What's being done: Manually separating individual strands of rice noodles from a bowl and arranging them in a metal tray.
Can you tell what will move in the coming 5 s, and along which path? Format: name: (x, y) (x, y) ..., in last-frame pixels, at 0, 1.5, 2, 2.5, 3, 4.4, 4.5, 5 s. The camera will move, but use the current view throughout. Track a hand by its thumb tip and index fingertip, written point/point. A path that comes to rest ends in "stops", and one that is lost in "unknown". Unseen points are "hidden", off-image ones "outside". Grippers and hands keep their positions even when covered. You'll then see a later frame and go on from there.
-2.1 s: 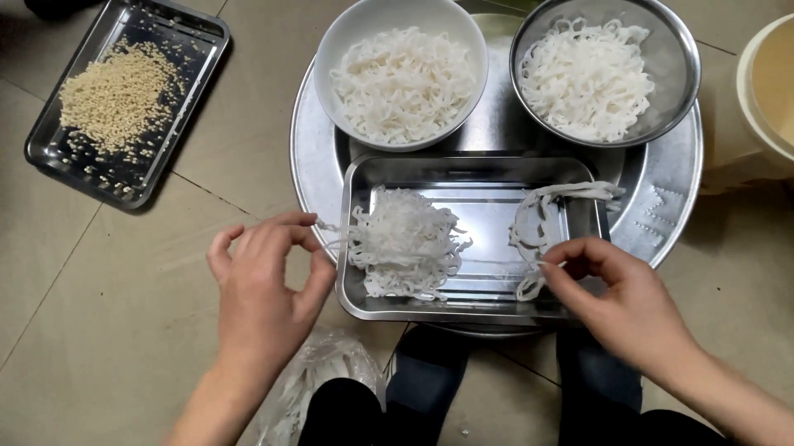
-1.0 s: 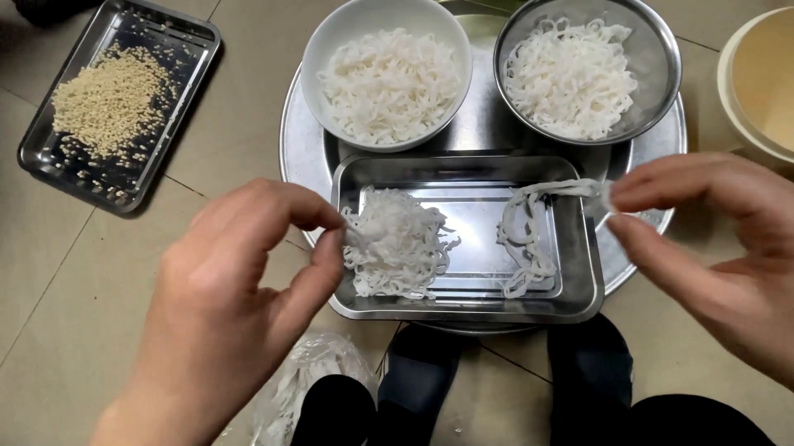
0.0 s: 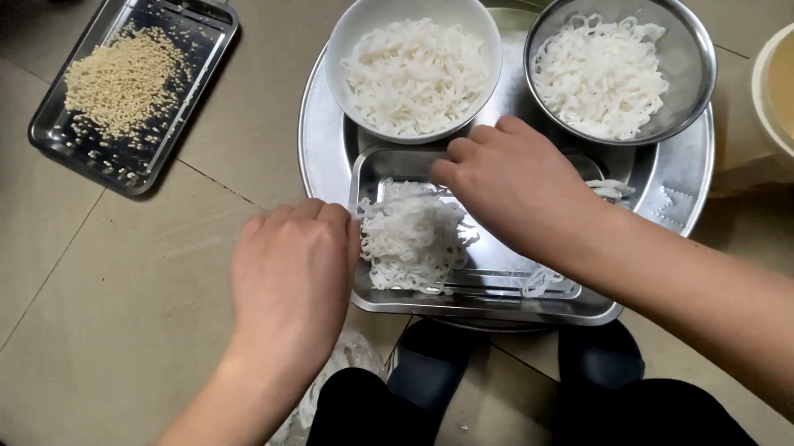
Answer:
short white rice noodle strip: (541, 282) (585, 246) (603, 243) (580, 269) (490, 224) (257, 220) (272, 225) (393, 232)
left hand: (352, 220)/(335, 247) (386, 246)/(381, 194) (409, 221)/(378, 246) (575, 294)/(562, 280) (356, 212)/(371, 214) (204, 223)/(242, 205) (235, 216)/(266, 211) (374, 230)/(394, 218)
right hand: (483, 184)/(460, 191) (615, 256)/(610, 252) (629, 254)/(607, 217) (589, 281)/(573, 241) (640, 239)/(628, 224) (421, 225)/(427, 203) (427, 223)/(416, 205) (425, 233)/(416, 228)

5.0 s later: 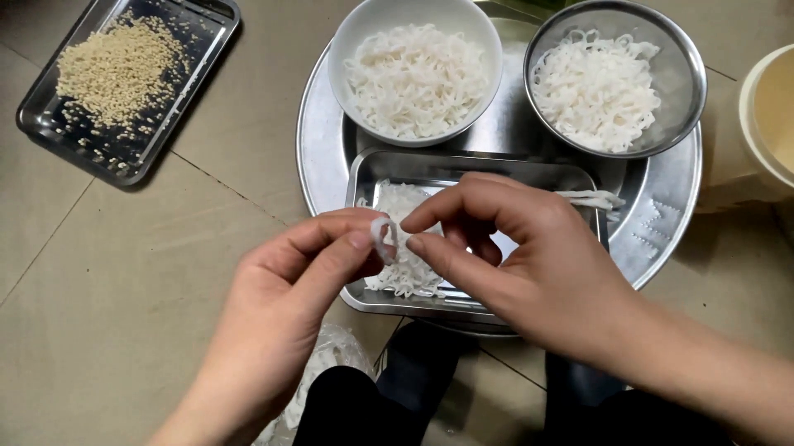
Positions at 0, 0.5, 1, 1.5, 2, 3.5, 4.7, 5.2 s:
short white rice noodle strip: (385, 238) (428, 243) (440, 258) (452, 269) (443, 224) (346, 244) (418, 273) (459, 247)
left hand: (365, 235)/(386, 223) (416, 262)/(423, 248) (429, 269)/(429, 266) (443, 280)/(440, 285) (285, 222)/(309, 230) (265, 229)/(270, 192) (406, 305)/(373, 283) (398, 286)/(394, 255)
right hand: (417, 240)/(408, 235) (433, 259)/(430, 260) (451, 281)/(448, 264) (468, 279)/(479, 280) (597, 238)/(596, 238) (523, 257)/(494, 237) (443, 287)/(442, 279) (515, 253)/(510, 243)

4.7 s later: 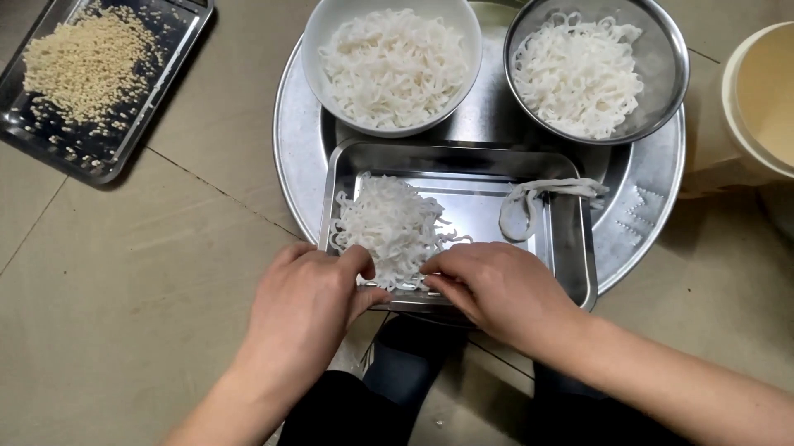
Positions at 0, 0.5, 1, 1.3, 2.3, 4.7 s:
short white rice noodle strip: (403, 270) (445, 242) (459, 239) stops
long white rice noodle strip: (541, 190) (541, 190) (541, 190) (542, 189) (535, 262) (589, 225)
left hand: (392, 302)/(358, 280) (382, 284)/(378, 252) (437, 286)/(461, 257) (434, 306)/(457, 273) (528, 288)/(519, 290) (21, 145)/(29, 138)
right hand: (429, 283)/(428, 275) (501, 247)/(497, 237) (503, 271)/(491, 265) (514, 241)/(524, 230) (549, 277)/(524, 273) (619, 225)/(624, 228)

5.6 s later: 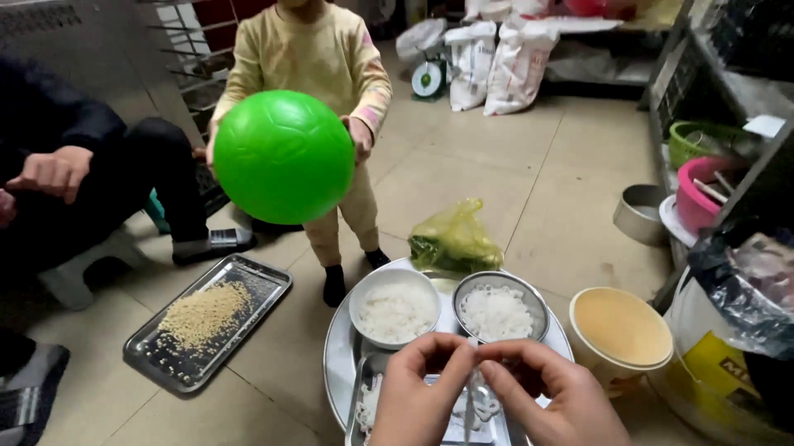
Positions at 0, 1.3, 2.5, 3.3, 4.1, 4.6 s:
long white rice noodle strip: (473, 399) (499, 356) (496, 360) (494, 359) (494, 347) (500, 302)
left hand: (469, 350)/(470, 355) (502, 315)/(501, 324) (506, 314)/(501, 305) (511, 318)/(498, 330) (489, 304)/(485, 318) (411, 272)/(429, 279)
right hand: (488, 374)/(476, 357) (504, 298)/(512, 310) (514, 305)/(509, 290) (511, 293)/(508, 306) (529, 287)/(528, 300) (602, 267)/(590, 278)

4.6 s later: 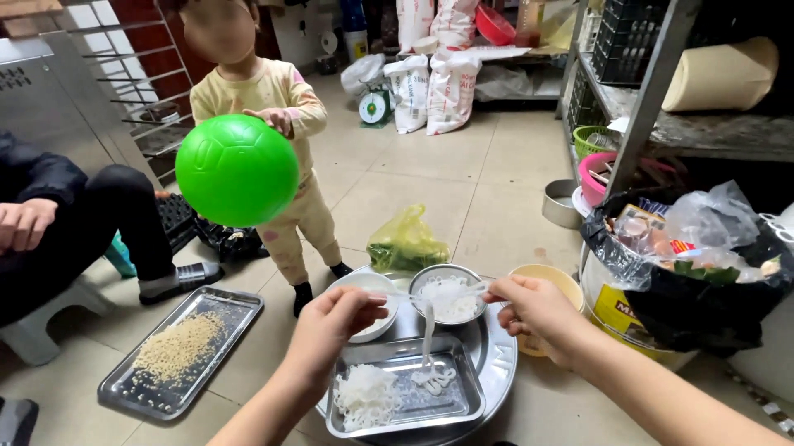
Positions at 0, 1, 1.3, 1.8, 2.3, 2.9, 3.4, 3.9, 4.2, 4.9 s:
long white rice noodle strip: (429, 316) (539, 339) (481, 334) (476, 364) (475, 341) (468, 344) (443, 345) (453, 334) (441, 322) (433, 327)
left hand: (367, 296)/(380, 301) (320, 344)/(327, 355) (351, 345)/(345, 357) (340, 349)/(336, 354) (344, 359)/(345, 360) (344, 372)/(341, 358) (394, 323)/(396, 323) (441, 293)/(440, 295) (446, 296)/(445, 295) (435, 287)/(440, 291)
right hand: (493, 289)/(490, 299) (574, 292)/(565, 302) (521, 302)/(517, 310) (479, 314)/(477, 322) (487, 311)/(485, 317) (478, 315)/(476, 322) (453, 322)/(455, 331) (453, 289)/(454, 295) (446, 286)/(445, 287) (447, 283)/(438, 293)

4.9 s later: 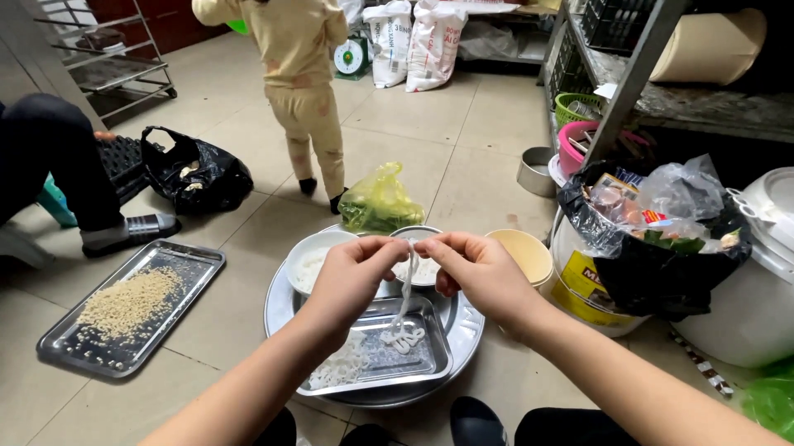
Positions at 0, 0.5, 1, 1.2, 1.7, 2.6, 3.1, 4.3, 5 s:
long white rice noodle strip: (407, 287) (415, 298) (420, 293) (425, 294) (412, 298) (399, 275) (397, 294) (328, 318) (325, 324)
left hand: (412, 245)/(417, 250) (418, 253)/(416, 251) (420, 260)/(420, 258) (420, 260)/(420, 259) (416, 259)/(420, 266) (315, 245)/(316, 251) (166, 296)/(173, 296) (317, 317)/(314, 320) (304, 318)/(313, 294)
right hand: (424, 242)/(414, 252) (426, 262)/(424, 258) (427, 262)/(424, 260) (427, 261)/(424, 260) (425, 259)/(422, 264) (497, 266)/(494, 268) (613, 292)/(599, 301) (354, 305)/(332, 310) (358, 315)/(344, 312)

